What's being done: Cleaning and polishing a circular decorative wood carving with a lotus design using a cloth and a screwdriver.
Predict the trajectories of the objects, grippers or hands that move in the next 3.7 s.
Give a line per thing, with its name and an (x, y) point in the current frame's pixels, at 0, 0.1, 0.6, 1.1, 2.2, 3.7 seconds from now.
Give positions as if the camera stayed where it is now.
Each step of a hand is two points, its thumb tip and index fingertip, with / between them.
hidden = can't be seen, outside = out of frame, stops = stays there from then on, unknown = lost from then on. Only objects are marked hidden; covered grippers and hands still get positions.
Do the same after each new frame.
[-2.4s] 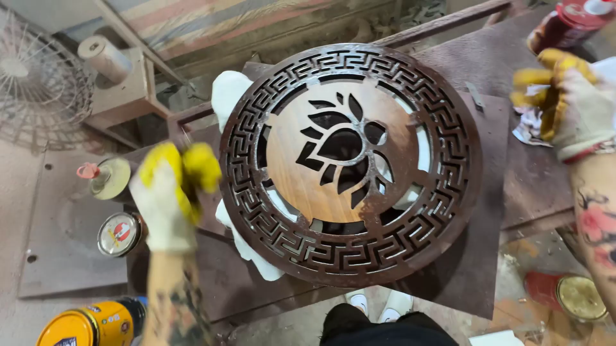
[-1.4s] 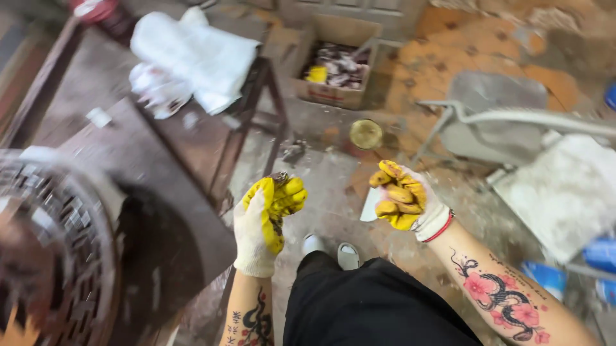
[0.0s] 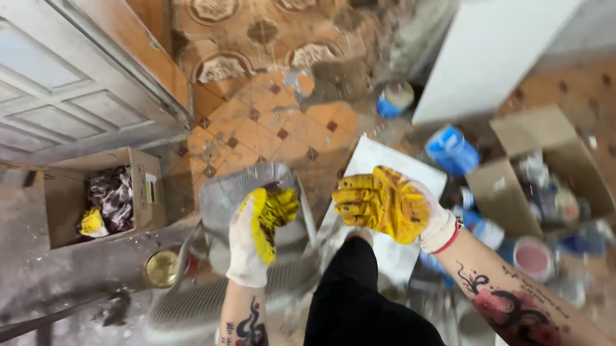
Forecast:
yellow and white work glove: (393, 206) (396, 160) outside outside outside outside
yellow and white work glove: (258, 231) (276, 197) (273, 31) outside outside outside
left hand: (255, 196)/(271, 189) (270, 164)/(282, 160) outside/(271, 1) outside outside outside
right hand: (388, 165)/(349, 177) (386, 116)/(349, 132) outside outside outside outside

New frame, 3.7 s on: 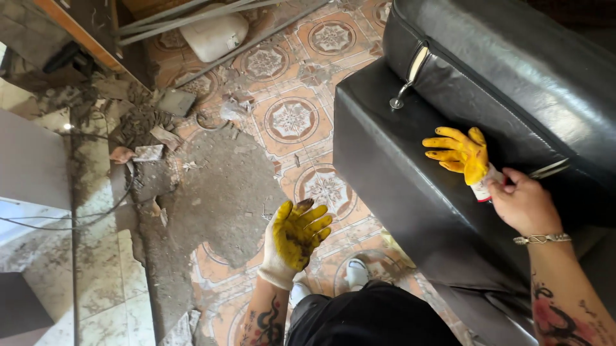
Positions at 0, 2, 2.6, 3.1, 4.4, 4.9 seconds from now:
yellow and white work glove: (468, 159) (447, 159) stops
yellow and white work glove: (293, 240) (314, 162) (444, 122) (439, 135) (397, 139) (419, 132)
left hand: (286, 203)/(307, 205) (248, 252)/(268, 232) (216, 250)/(223, 259) (215, 252)/(223, 251) (188, 266)/(210, 261) (215, 251)/(223, 247)
right hand: (492, 187)/(507, 177) (350, 118)/(353, 121) (495, 149)/(503, 145) (497, 137)/(510, 143) (400, 149)/(404, 125) (423, 132)/(425, 127)

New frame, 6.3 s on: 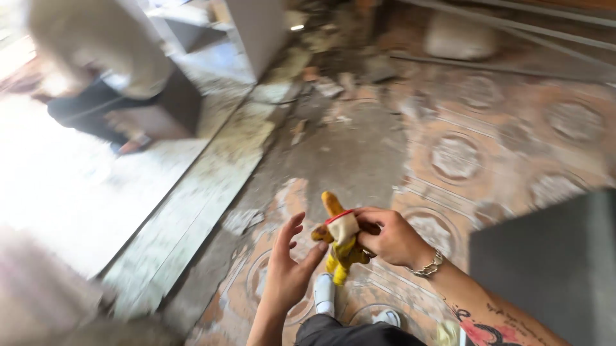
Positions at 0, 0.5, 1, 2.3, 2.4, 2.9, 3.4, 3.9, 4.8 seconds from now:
yellow and white work glove: (339, 235) (209, 259) (189, 241) outside outside outside outside outside outside
yellow and white work glove: (343, 242) (240, 258) (226, 240) (60, 274) (18, 268) outside outside outside outside
left hand: (326, 249)/(303, 216) (225, 268)/(200, 234) (192, 250)/(186, 232) (57, 271)/(35, 273) (17, 267)/outside outside outside outside outside
right hand: (361, 238)/(346, 224) (249, 246)/(236, 243) (233, 229)/(223, 224) (74, 257)/(53, 256) (29, 252)/(6, 254) outside outside outside outside

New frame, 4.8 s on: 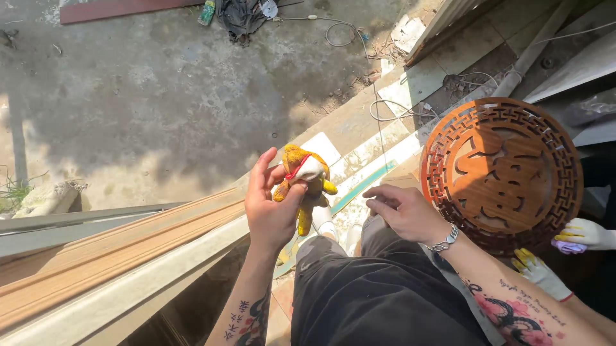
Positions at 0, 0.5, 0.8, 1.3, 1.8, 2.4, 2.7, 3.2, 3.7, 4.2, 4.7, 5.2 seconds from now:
yellow and white work glove: (298, 181) (337, 98) (349, 62) (348, 21) (340, 18) (366, 21) (371, 19) (391, 100) (382, 172) (396, 161) (394, 153) (392, 150)
yellow and white work glove: (310, 181) (349, 97) (359, 62) (357, 27) (349, 24) (375, 27) (381, 26) (400, 103) (387, 175) (398, 159) (387, 153) (386, 149)
left hand: (305, 186)/(272, 152) (342, 100)/(319, 62) (353, 63)/(332, 25) (353, 29)/outside (342, 23)/outside (370, 27)/outside (376, 27)/outside (405, 100)/(418, 96) (410, 153)/(417, 160) (407, 143)/(425, 155) (431, 141)/(443, 141) (435, 140)/(433, 136)
right hand: (373, 204)/(365, 198) (396, 143)/(396, 150) (418, 110)/(407, 106) (379, 99)/(384, 93) (415, 128)/(438, 135) (421, 126)/(432, 132) (423, 131)/(424, 128) (397, 142)/(401, 140) (389, 170)/(390, 176) (392, 159)/(411, 173) (402, 149)/(422, 159) (402, 148)/(421, 159)

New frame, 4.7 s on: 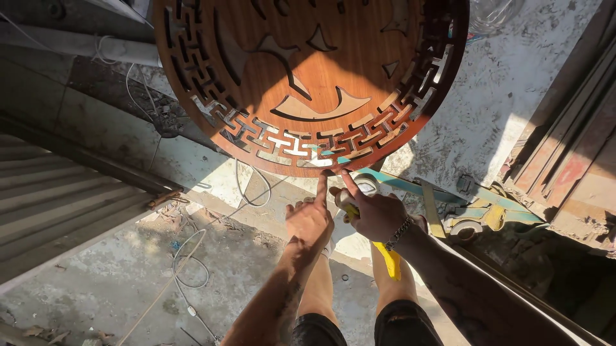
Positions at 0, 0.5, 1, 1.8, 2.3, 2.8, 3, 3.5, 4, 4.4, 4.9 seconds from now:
yellow and white work glove: (371, 231) (371, 240) (374, 245) (375, 245) (374, 246) (375, 246) (374, 248) (375, 245) (376, 244) (373, 248) (375, 249)
yellow and white work glove: (380, 245) (380, 255) stops
left hand: (325, 190)/(318, 173) (324, 189)/(312, 187) (324, 200)/(321, 175) (325, 208)/(325, 172) (323, 187)/(321, 159) (301, 200)/(300, 167) (308, 199)/(313, 170) (327, 213)/(323, 181) (325, 215)/(323, 180) (346, 182)/(349, 132) (296, 192)/(286, 156)
right hand: (355, 219)/(344, 171) (355, 221)/(346, 174) (356, 222)/(348, 175) (354, 222)/(348, 174) (356, 222)/(351, 178) (356, 222)/(349, 176) (357, 221)/(350, 176) (356, 221)/(350, 176) (356, 218)/(348, 172) (356, 214)/(352, 186) (356, 220)/(349, 177)

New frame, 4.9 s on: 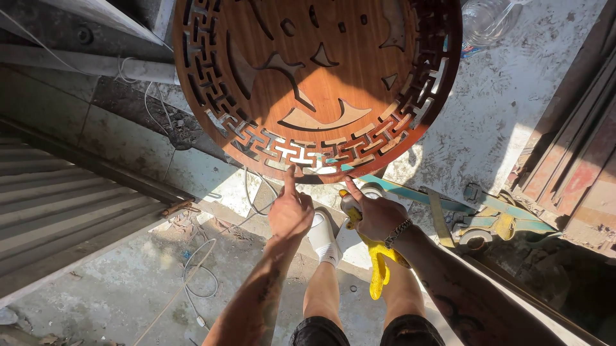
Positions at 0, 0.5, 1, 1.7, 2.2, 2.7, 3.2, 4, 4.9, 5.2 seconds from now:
yellow and white work glove: (375, 250) (377, 248) (377, 249) (388, 238) (363, 239) (388, 226) (407, 220) (395, 236) (373, 242) (373, 237)
yellow and white work glove: (379, 259) (381, 257) (380, 258) (384, 241) (382, 248) (416, 209) (432, 202) (421, 222) (369, 242) (368, 238)
round reddish-brown wood carving with character design: (318, 60) (318, 60) (318, 60) (318, 60) (310, 51) (310, 48) (312, 52) (317, 60) stops
left hand: (299, 196)/(289, 162) (247, 175)/(265, 177) (253, 174)/(277, 174) (286, 174)/(283, 176) (279, 166)/(275, 166) (276, 165)/(274, 160) (277, 169)/(275, 164) (274, 166)/(274, 169) (291, 208)/(286, 171) (287, 200)/(282, 175)
right hand: (356, 222)/(349, 181) (358, 219)/(349, 176) (358, 221)/(351, 181) (380, 218)/(386, 180) (377, 227)/(359, 179) (407, 213)/(357, 213) (386, 220)/(361, 213) (399, 223)/(385, 207) (378, 230)/(384, 225) (390, 220)/(393, 229)

